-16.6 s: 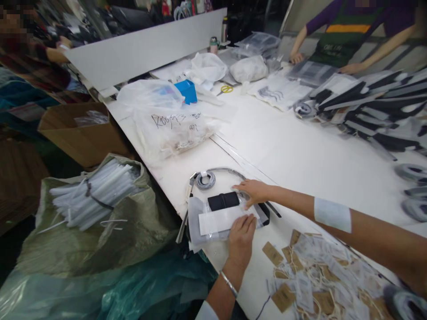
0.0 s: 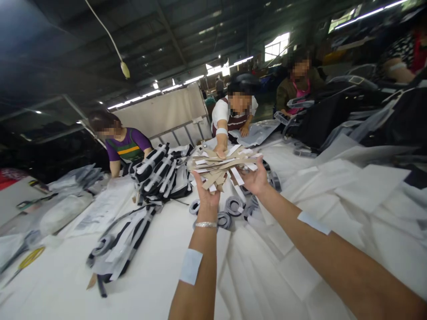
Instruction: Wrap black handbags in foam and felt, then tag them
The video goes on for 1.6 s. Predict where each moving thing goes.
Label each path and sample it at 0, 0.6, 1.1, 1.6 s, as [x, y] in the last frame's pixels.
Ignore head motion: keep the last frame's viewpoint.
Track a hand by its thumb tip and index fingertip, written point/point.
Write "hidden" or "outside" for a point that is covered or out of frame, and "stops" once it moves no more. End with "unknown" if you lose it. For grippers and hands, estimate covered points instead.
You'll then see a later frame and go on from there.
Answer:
bundle of brown and white strips: [225, 166] [222, 187] [223, 195] outside
left hand: [193, 171]/[209, 164] [209, 185]/[216, 182] [206, 199]/[213, 194] outside/[184, 319]
right hand: [262, 156]/[242, 159] [234, 172]/[233, 172] [235, 181]/[236, 178] [225, 266]/[225, 259]

